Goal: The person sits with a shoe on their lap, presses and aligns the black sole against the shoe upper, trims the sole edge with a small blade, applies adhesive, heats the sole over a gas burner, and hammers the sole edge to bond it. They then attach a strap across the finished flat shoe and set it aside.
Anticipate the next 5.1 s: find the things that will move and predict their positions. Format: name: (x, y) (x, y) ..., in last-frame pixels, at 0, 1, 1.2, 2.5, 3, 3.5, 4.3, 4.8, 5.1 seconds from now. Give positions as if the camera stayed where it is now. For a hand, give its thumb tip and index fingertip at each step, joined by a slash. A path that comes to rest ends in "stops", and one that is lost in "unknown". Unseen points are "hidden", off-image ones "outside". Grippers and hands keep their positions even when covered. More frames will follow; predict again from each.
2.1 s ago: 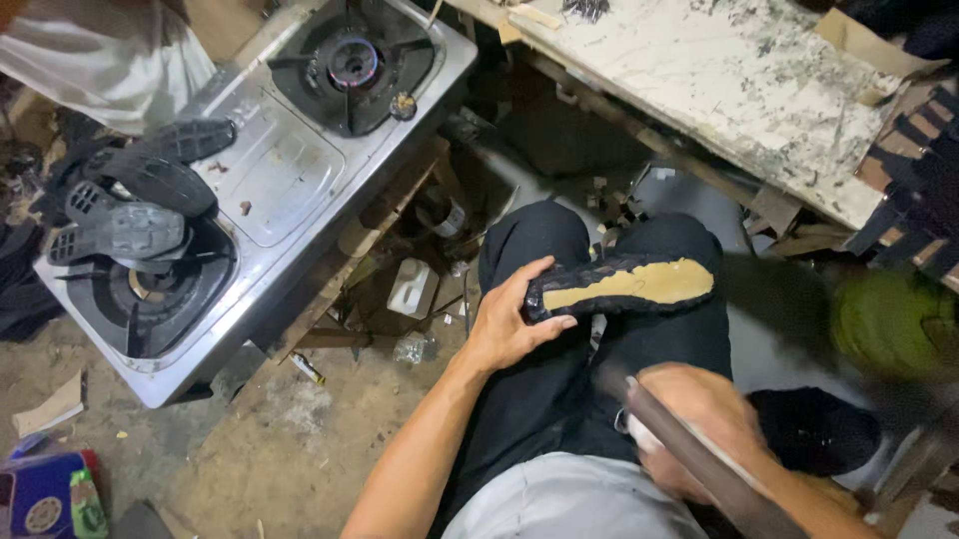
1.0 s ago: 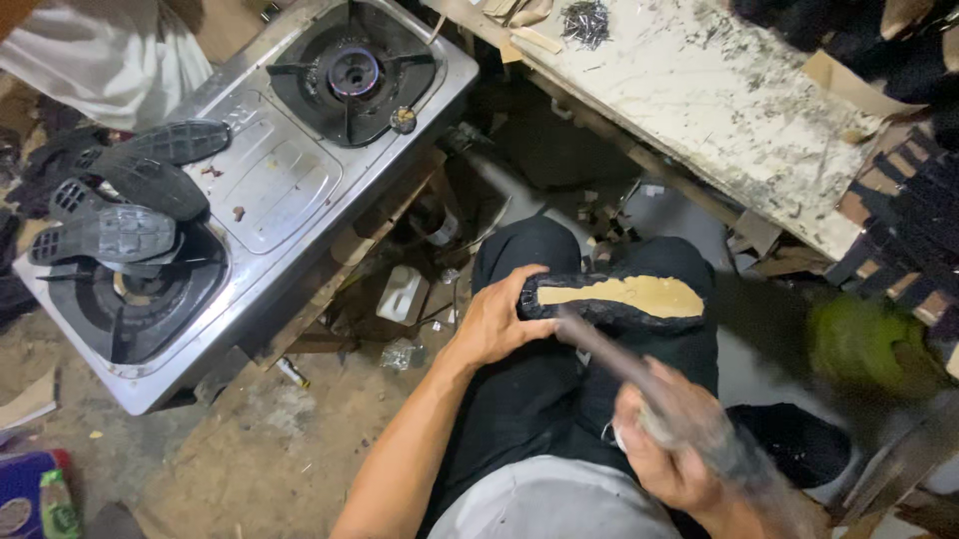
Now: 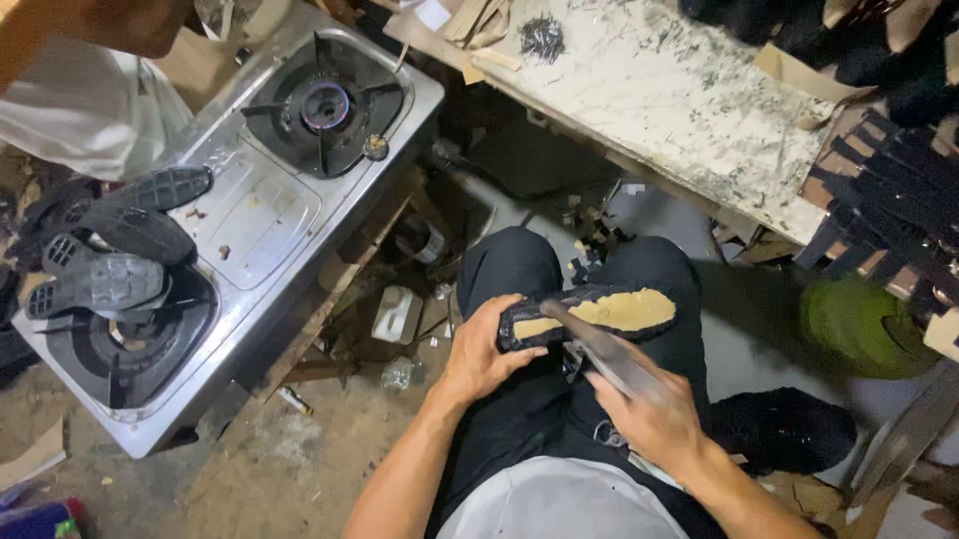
black shoe on a wooden last: (590, 316) (611, 323) (610, 317) (603, 327) (581, 292) (543, 268) (516, 280) (507, 282) (537, 282)
hammer with white-wrapped handle: (626, 370) (885, 487) (669, 382) (797, 397) (817, 401) (795, 498) (765, 167) (766, 188) (766, 188)
left hand: (539, 352)/(517, 294) (569, 327)/(582, 287) (569, 323)/(581, 284) (561, 354)/(576, 289) (578, 327)/(569, 274) (515, 259)/(571, 275) (479, 255)/(539, 263) (469, 257)/(526, 258) (509, 256)/(563, 269)
right hand: (599, 392)/(604, 365) (777, 446)/(766, 413) (662, 401)/(675, 381) (755, 408)/(768, 381) (767, 417)/(784, 383) (688, 466)/(683, 432) (752, 217)/(783, 160) (655, 393)/(662, 356) (630, 469)/(632, 420)

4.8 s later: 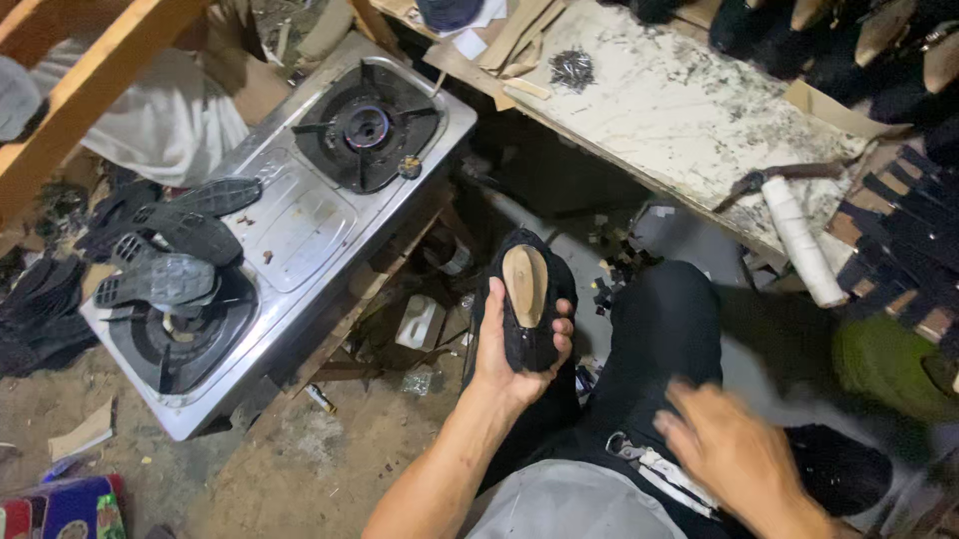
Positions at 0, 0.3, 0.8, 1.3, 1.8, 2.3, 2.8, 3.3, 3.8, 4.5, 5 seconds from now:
black shoe on a wooden last: (526, 304) (555, 305) (564, 304) (556, 302) (544, 295) (532, 302) (510, 312) (511, 322) (531, 322) (568, 407) (581, 417)
pincers with white-wrapped handles: (659, 470) (644, 480) (647, 441) (639, 441) (621, 443) (618, 411) (641, 252) (645, 127) (687, 161) stops
left hand: (490, 278)/(545, 282) (529, 279)/(582, 294) (561, 302)/(579, 296) (557, 320)/(565, 297) (547, 316)/(553, 289) (506, 290)/(554, 292) (478, 294)/(530, 296) (481, 304)/(536, 313) (498, 304)/(555, 307) (532, 330)/(554, 310) (590, 417)/(565, 345)
right hand: (668, 423)/(678, 386) (641, 497)/(646, 448) (642, 466)/(625, 442) (629, 448)/(619, 455) (618, 461)/(601, 457) (614, 424)/(615, 391) (637, 268)/(641, 260) (633, 142)/(643, 128) (573, 392)/(563, 304) (569, 364)/(573, 333) (612, 422)/(616, 392)

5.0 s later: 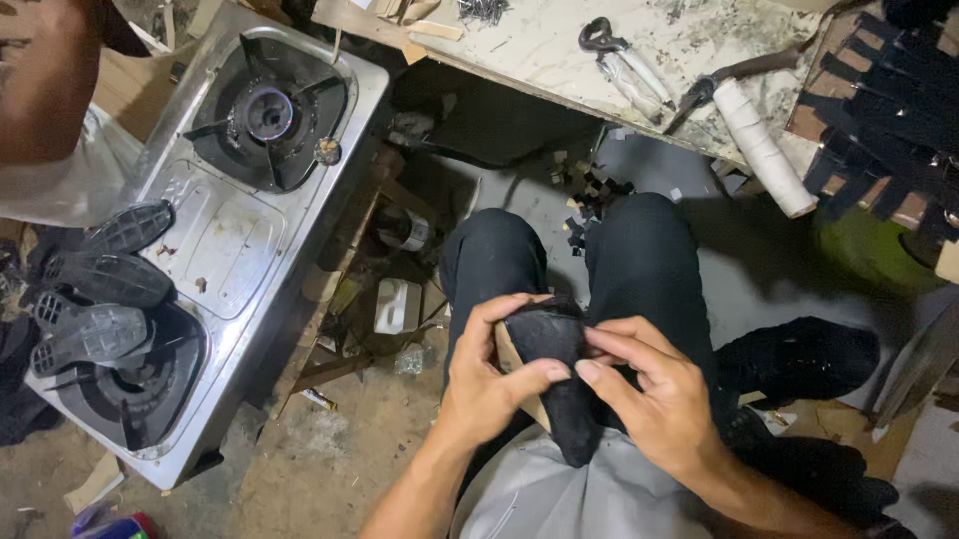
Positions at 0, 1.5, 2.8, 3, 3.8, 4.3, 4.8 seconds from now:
black shoe on a wooden last: (554, 374) (570, 386) (562, 384) (565, 387) (579, 386) (577, 382) (569, 373)
left hand: (562, 373)/(525, 303) (583, 393)/(565, 320) (565, 372)/(554, 307) (569, 381)/(558, 314) (590, 389)/(578, 319) (581, 370)/(570, 308) (574, 351)/(563, 296)
right hand: (587, 372)/(587, 339) (610, 385)/(617, 377) (591, 371)/(606, 373) (601, 380)/(619, 380) (625, 380)/(634, 378) (601, 376)/(611, 364) (596, 360)/(614, 348)

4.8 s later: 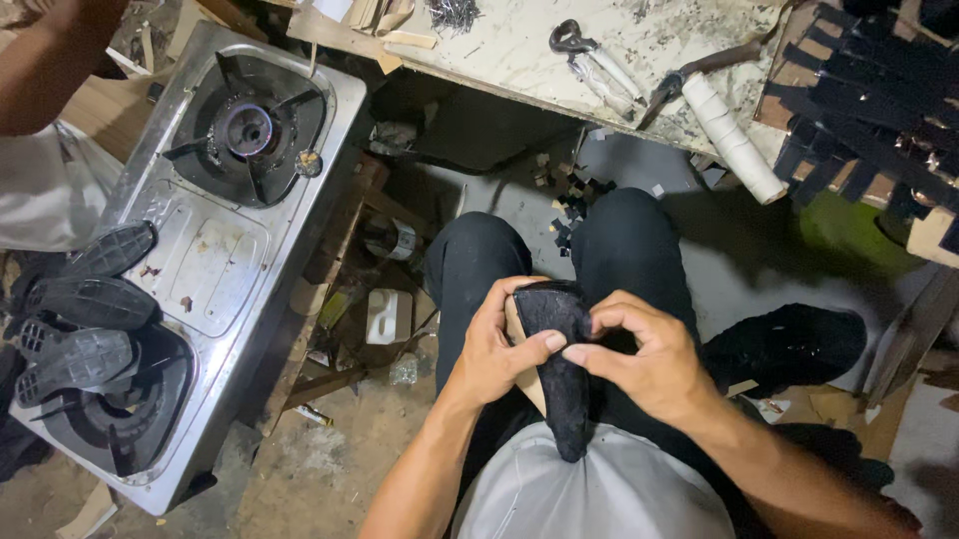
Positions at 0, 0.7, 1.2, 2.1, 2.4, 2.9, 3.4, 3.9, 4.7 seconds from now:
black shoe on a wooden last: (557, 365) (559, 366) (542, 352) (553, 365) (548, 372) (549, 370) (584, 326) (591, 273) (602, 282)
pincers with white-wrapped handles: (595, 66) (595, 66) (588, 61) (623, 330) (614, 324) (622, 336) (645, 299) (649, 298) (637, 313)
left hand: (560, 343)/(548, 290) (557, 328)/(550, 285) (508, 278)/(515, 249) (545, 284)/(559, 256) (542, 289)/(557, 261) (568, 347)/(559, 266) (598, 279)/(593, 220) (574, 301)/(600, 227) (580, 309)/(613, 246)
right hand: (582, 351)/(599, 337) (567, 350)/(593, 342) (574, 76)/(594, 42) (654, 343)/(599, 295) (654, 334)/(595, 301) (643, 346)/(606, 303) (672, 310)/(630, 270) (648, 309)/(638, 272) (658, 331)/(644, 286)

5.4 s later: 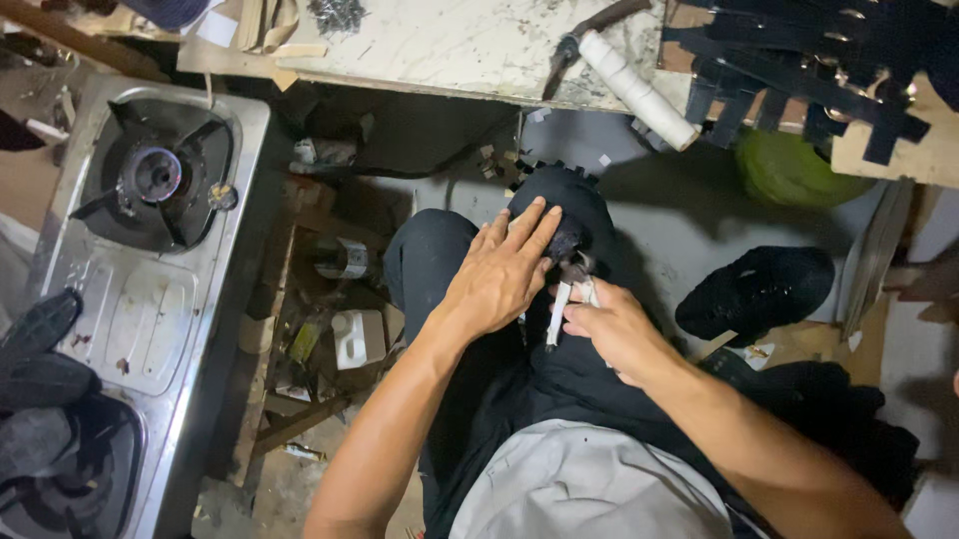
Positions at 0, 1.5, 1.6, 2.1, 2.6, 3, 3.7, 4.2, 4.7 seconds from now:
black shoe on a wooden last: (557, 252) (564, 248) (565, 250) (563, 251) (568, 257) (567, 252) (516, 282) (510, 305) (535, 328)
pincers with white-wrapped handles: (572, 299) (578, 301) (583, 297) (584, 293) (592, 301) (585, 289) (627, 289) (705, 105) (711, 74)
left hand: (543, 269)/(554, 210) (552, 269)/(562, 213) (552, 270)/(561, 214) (559, 258)/(563, 213) (558, 272)/(567, 218) (565, 253)/(566, 211) (537, 262)/(546, 215) (539, 264)/(531, 199) (553, 321)/(512, 216)
right hand: (569, 307)/(553, 286) (575, 316)/(566, 306) (583, 316)/(583, 291) (586, 313)/(595, 279) (590, 313)/(596, 302) (589, 309)/(602, 295) (604, 279)/(603, 272) (684, 111)/(712, 86) (626, 226)/(622, 189)

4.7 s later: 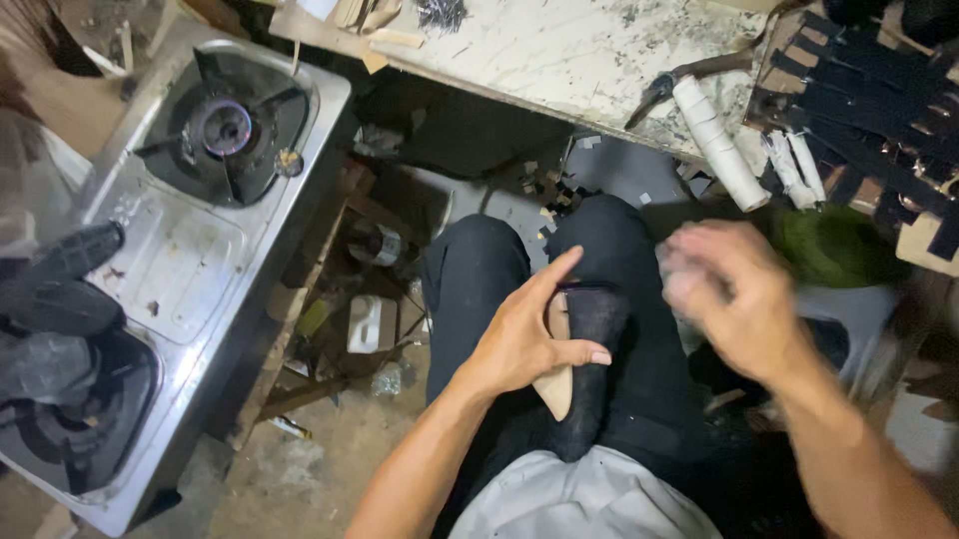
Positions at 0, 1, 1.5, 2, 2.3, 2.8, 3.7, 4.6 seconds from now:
black shoe on a wooden last: (581, 364) (650, 430) (546, 345) (570, 305) (542, 275) (549, 267) (555, 259) (545, 270)
hammer with white-wrapped handle: (709, 127) (709, 127) (709, 127) (691, 102) (696, 104) (553, 312) (551, 295) (637, 157)
left hand: (601, 361)/(578, 251) (645, 483)/(647, 419) (547, 379)/(531, 294) (515, 328)/(498, 277) (488, 291)/(471, 246) (504, 294)/(476, 239) (506, 295)/(476, 243) (506, 310)/(497, 247)
right hand: (680, 282)/(682, 245) (713, 464)/(674, 377) (584, 380)/(563, 294) (657, 162)/(687, 115) (681, 122)/(705, 80) (553, 329)/(551, 286) (546, 323)/(539, 285) (622, 184)/(650, 137)

